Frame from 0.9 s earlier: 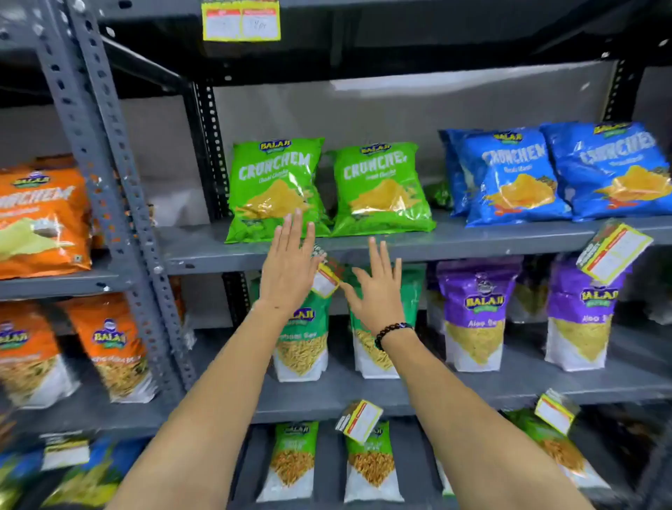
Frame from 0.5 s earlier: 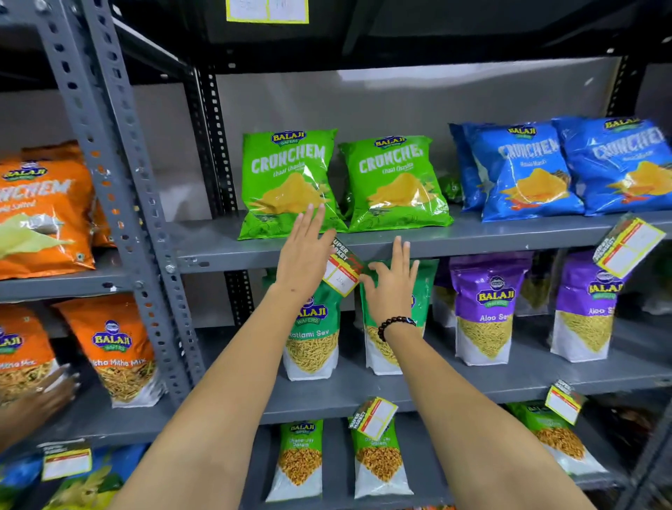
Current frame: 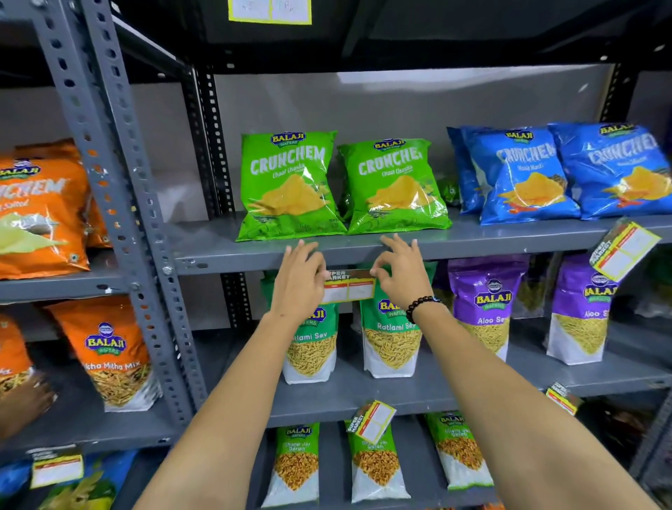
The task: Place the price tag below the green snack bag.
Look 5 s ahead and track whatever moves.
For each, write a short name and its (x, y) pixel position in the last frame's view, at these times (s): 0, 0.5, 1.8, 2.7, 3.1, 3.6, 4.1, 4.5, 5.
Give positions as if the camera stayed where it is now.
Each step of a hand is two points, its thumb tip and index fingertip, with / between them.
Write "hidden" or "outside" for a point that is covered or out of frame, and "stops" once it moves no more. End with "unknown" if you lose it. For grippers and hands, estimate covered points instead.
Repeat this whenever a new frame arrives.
yellow and red price tag: (348, 286) (344, 269) stops
yellow and red price tag: (372, 421) (372, 421) (372, 421) (372, 421) (366, 423) (360, 435) (358, 423) stops
left hand: (322, 269)/(319, 274) (315, 244)/(315, 246) (338, 246)/(315, 232) (356, 466)/(341, 447) (354, 440)/(349, 446) (334, 428)/(331, 431) (336, 407)/(331, 409) (353, 410)/(334, 398) (445, 423)/(426, 380)
right hand: (376, 268)/(375, 272) (386, 242)/(391, 247) (344, 245)/(365, 226) (388, 420)/(376, 401) (374, 404)/(373, 399) (380, 424)/(381, 425) (376, 408)/(381, 407) (365, 408)/(378, 393) (475, 408)/(480, 388)

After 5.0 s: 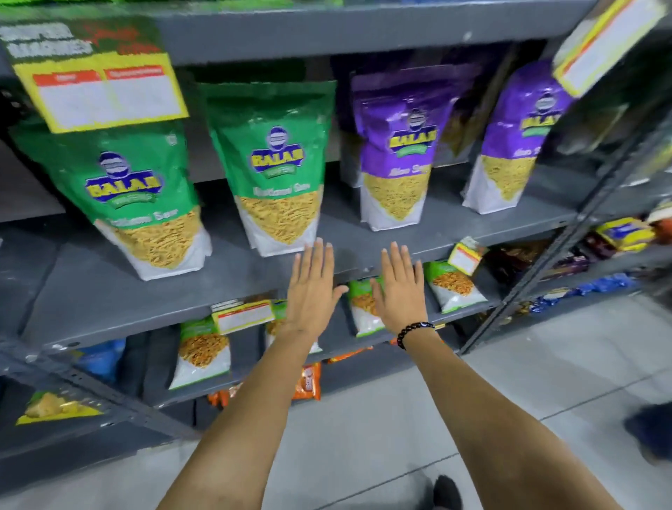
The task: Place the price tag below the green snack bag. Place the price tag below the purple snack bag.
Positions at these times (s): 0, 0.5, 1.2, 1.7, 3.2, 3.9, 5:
yellow and red price tag: (466, 256) (466, 256) (487, 254) (488, 251) (558, 247) stops
yellow and red price tag: (607, 42) (607, 42) (607, 42) (607, 42) (607, 42) (587, 53) (595, 43)
left hand: (342, 297)/(321, 255) (466, 262)/(459, 225) (462, 251)/(468, 257) (460, 259)/(465, 262) (566, 114)/(536, 62) (578, 23)/(555, 37) outside
right hand: (374, 279)/(384, 256) (496, 262)/(501, 241) (498, 250)/(499, 257) (496, 250)/(500, 244) (613, 109)/(624, 63) outside outside

